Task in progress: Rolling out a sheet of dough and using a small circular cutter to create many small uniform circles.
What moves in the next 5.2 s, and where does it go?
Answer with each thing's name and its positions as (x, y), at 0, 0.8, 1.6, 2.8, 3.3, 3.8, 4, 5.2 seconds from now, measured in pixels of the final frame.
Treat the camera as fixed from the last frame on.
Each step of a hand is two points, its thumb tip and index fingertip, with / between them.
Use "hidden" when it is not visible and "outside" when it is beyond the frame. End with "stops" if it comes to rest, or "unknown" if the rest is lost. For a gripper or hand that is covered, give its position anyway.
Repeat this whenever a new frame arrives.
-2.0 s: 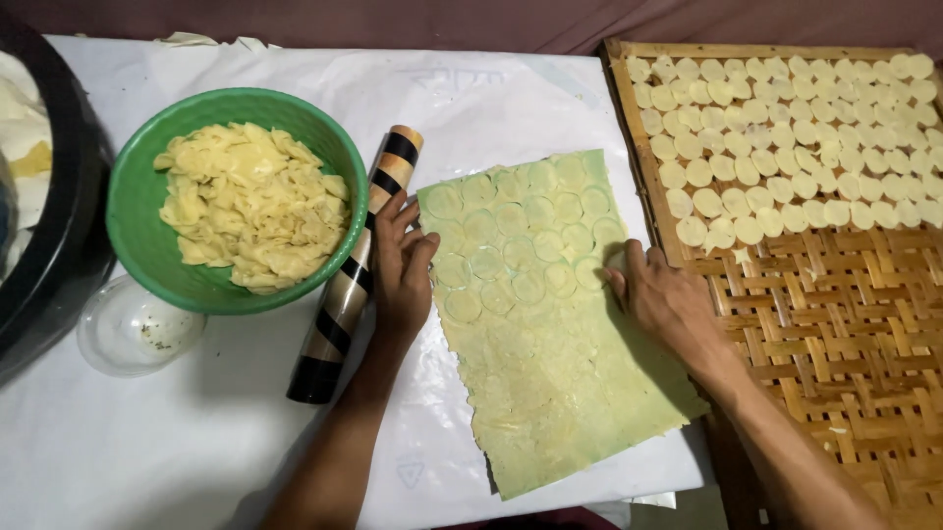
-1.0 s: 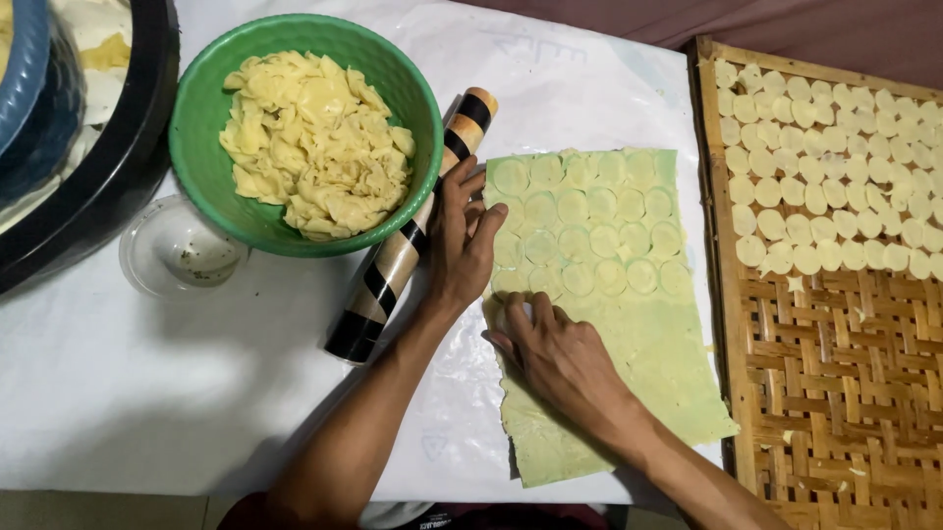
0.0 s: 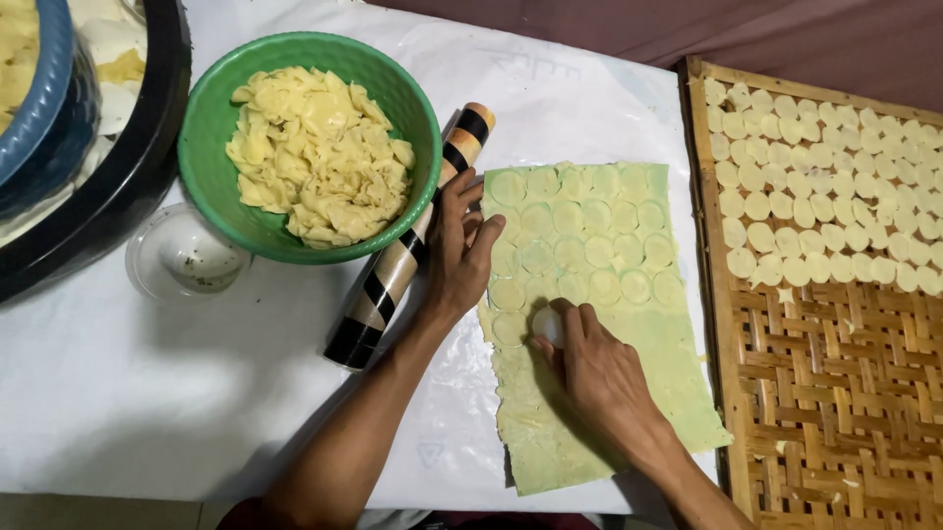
small translucent round cutter: (548, 325) (543, 321) (577, 319) (609, 315) (607, 322) (650, 319) (644, 321) (683, 323)
right hand: (535, 339)/(553, 307) (520, 334)/(536, 305) (560, 337)/(579, 314) (590, 325)/(618, 306) (597, 337)/(607, 310) (642, 336)/(652, 311) (639, 333)/(654, 309) (677, 338)/(693, 313)

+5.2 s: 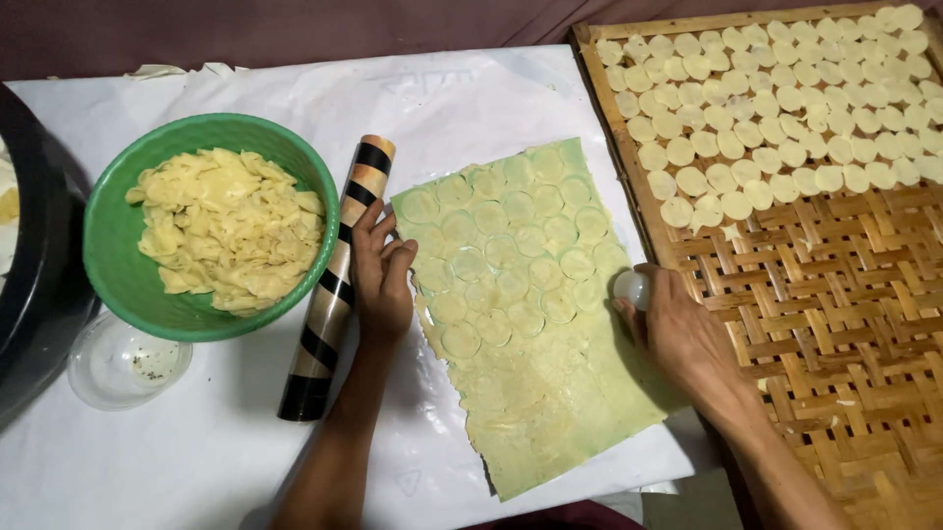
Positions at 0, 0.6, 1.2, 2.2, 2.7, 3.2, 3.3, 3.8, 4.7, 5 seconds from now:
small translucent round cutter: (632, 289) (620, 285) (504, 365) (471, 359) (519, 360) (507, 361) (508, 353) (580, 400) (549, 311) (535, 311)
green board covered with dough sheet: (530, 312) (530, 312) (530, 312) (530, 312) (530, 312) (530, 312) (530, 312) (532, 310) (521, 272) (527, 278)
left hand: (408, 245)/(377, 203) (407, 247)/(378, 203) (406, 240)/(380, 200) (411, 241)/(384, 202) (414, 242)/(384, 201) (416, 244)/(387, 204) (415, 243)/(387, 204) (405, 239)/(380, 200) (406, 235)/(393, 204) (417, 241)/(407, 213)
right hand: (628, 305)/(641, 276) (612, 299)/(631, 285) (490, 388)/(506, 349) (447, 375)/(477, 344) (511, 376)/(524, 342) (491, 382)/(503, 350) (492, 368)/(510, 344) (577, 422)/(590, 375) (541, 332)/(561, 291) (526, 328)/(541, 294)

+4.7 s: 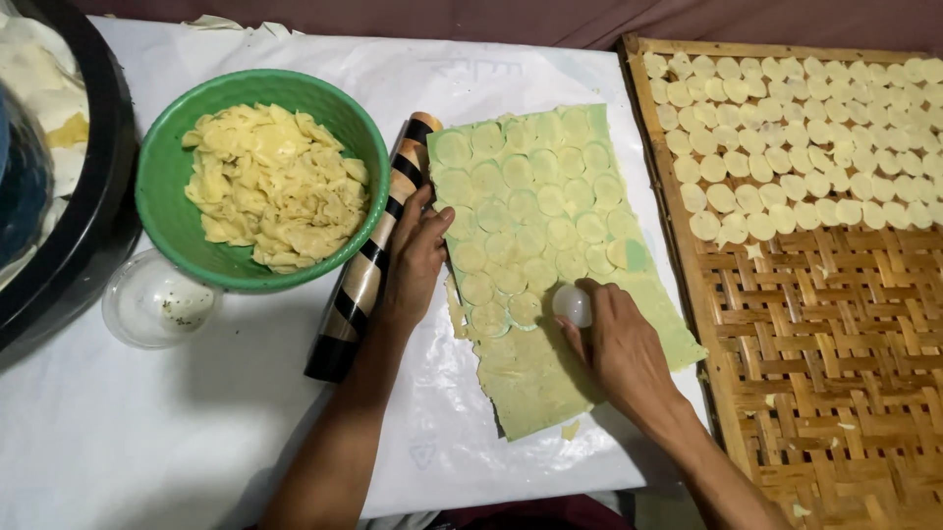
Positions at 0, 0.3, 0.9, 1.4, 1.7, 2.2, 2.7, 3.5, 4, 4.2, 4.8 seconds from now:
small translucent round cutter: (572, 306) (556, 305) (556, 306) (599, 299) (586, 297) (590, 291) (625, 285) (621, 280) (662, 282) (654, 287) (654, 286)
right hand: (562, 326)/(585, 288) (547, 321)/(564, 289) (540, 321)/(556, 298) (595, 312)/(608, 291) (573, 310)/(591, 291) (562, 304)/(582, 289) (621, 303)/(637, 279) (592, 290)/(615, 278) (661, 300)/(673, 276) (647, 302)/(657, 280) (632, 297)/(659, 287)

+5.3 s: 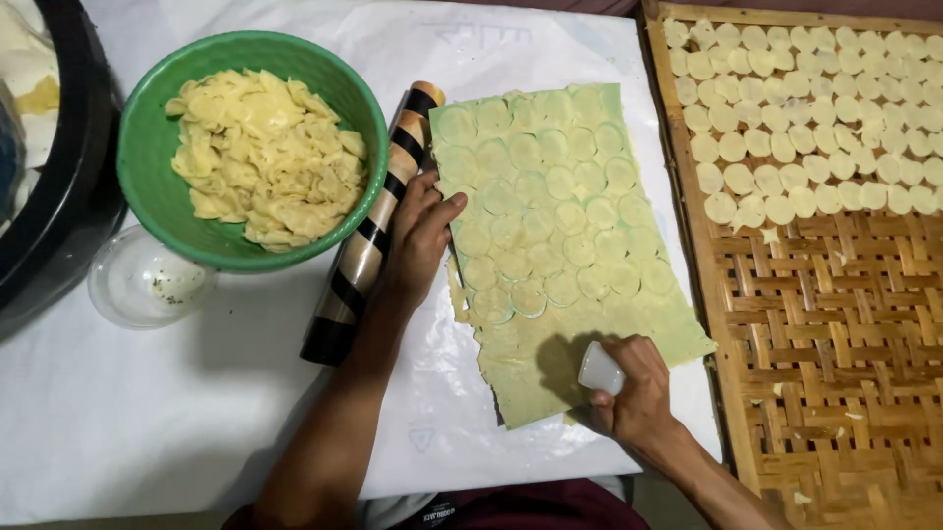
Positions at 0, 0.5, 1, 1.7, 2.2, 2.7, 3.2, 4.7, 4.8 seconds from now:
small translucent round cutter: (601, 370) (530, 313) (492, 294) (542, 292) (530, 293) (527, 291) (572, 296) (591, 282) (592, 276)
green board covered with dough sheet: (556, 250) (544, 213) (545, 207) (546, 216) (549, 215) (546, 217) (554, 219) (542, 215) (542, 213)
left hand: (458, 198)/(449, 184) (453, 190)/(433, 144) (462, 191)/(437, 140) (460, 191)/(437, 144) (465, 196)/(440, 148) (459, 197)/(434, 151) (460, 202)/(438, 155) (456, 194)/(431, 147) (458, 192)/(433, 144)
right hand: (603, 392)/(606, 348) (520, 337)/(538, 290) (472, 309)/(505, 284) (534, 310)/(549, 277) (506, 310)/(536, 278) (509, 309)/(526, 275) (568, 315)/(579, 282) (582, 297)/(596, 276) (574, 287)/(599, 271)

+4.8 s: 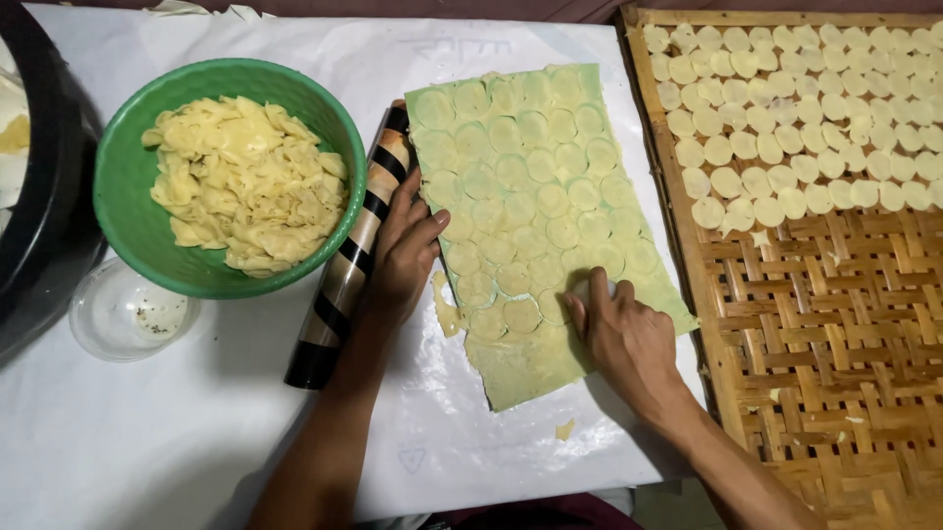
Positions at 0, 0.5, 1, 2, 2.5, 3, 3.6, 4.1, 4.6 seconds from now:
small translucent round cutter: (589, 291) (587, 295) (627, 291) (678, 278) (656, 281) (654, 285) (579, 340) (507, 331) (494, 330)
green board covered with dough sheet: (535, 231) (534, 233) (532, 229) (533, 233) (534, 231) (533, 231) (554, 234) (537, 211) (536, 205)
left hand: (448, 214)/(422, 165) (445, 214)/(420, 164) (449, 210)/(419, 160) (420, 217)/(409, 173) (425, 217)/(418, 174) (427, 216)/(420, 174) (449, 213)/(456, 182) (445, 214)/(435, 178) (439, 215)/(436, 173)
right hand: (572, 303)/(596, 286) (567, 311)/(581, 291) (619, 308)/(630, 280) (664, 291)/(676, 267) (642, 295)/(673, 293) (639, 296)/(670, 294) (571, 371)/(578, 313) (500, 348)/(510, 309) (475, 348)/(506, 316)

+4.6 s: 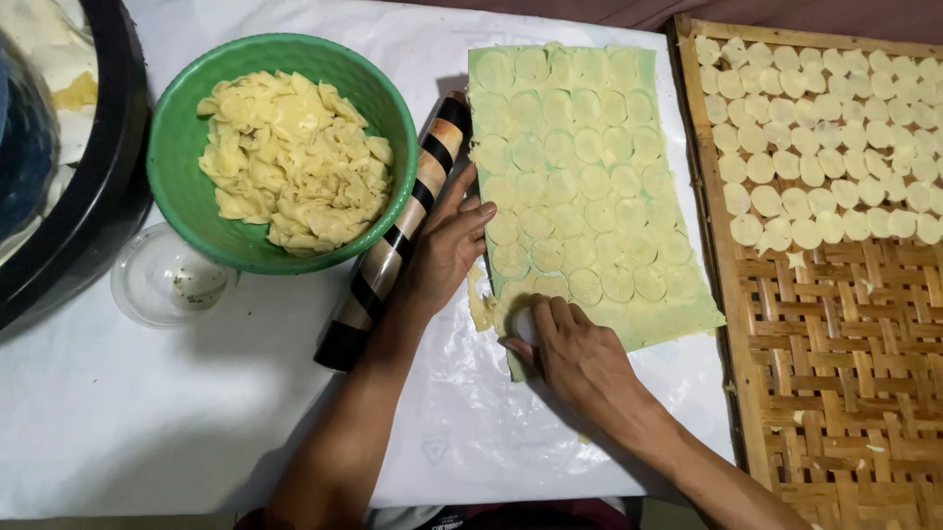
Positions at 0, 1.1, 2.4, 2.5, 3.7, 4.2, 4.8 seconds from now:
small translucent round cutter: (526, 325) (519, 322) (555, 316) (569, 315) (593, 315) (633, 317) (626, 304)
left hand: (486, 206)/(480, 164) (483, 208)/(482, 165) (487, 209)/(477, 168) (485, 209)/(476, 169) (469, 216)/(463, 179) stops
right hand: (507, 342)/(538, 312) (502, 341)/(518, 310) (536, 338)/(557, 305) (566, 332)/(576, 301) (573, 328)/(594, 301) (630, 336)/(644, 310) (601, 314)/(628, 297)

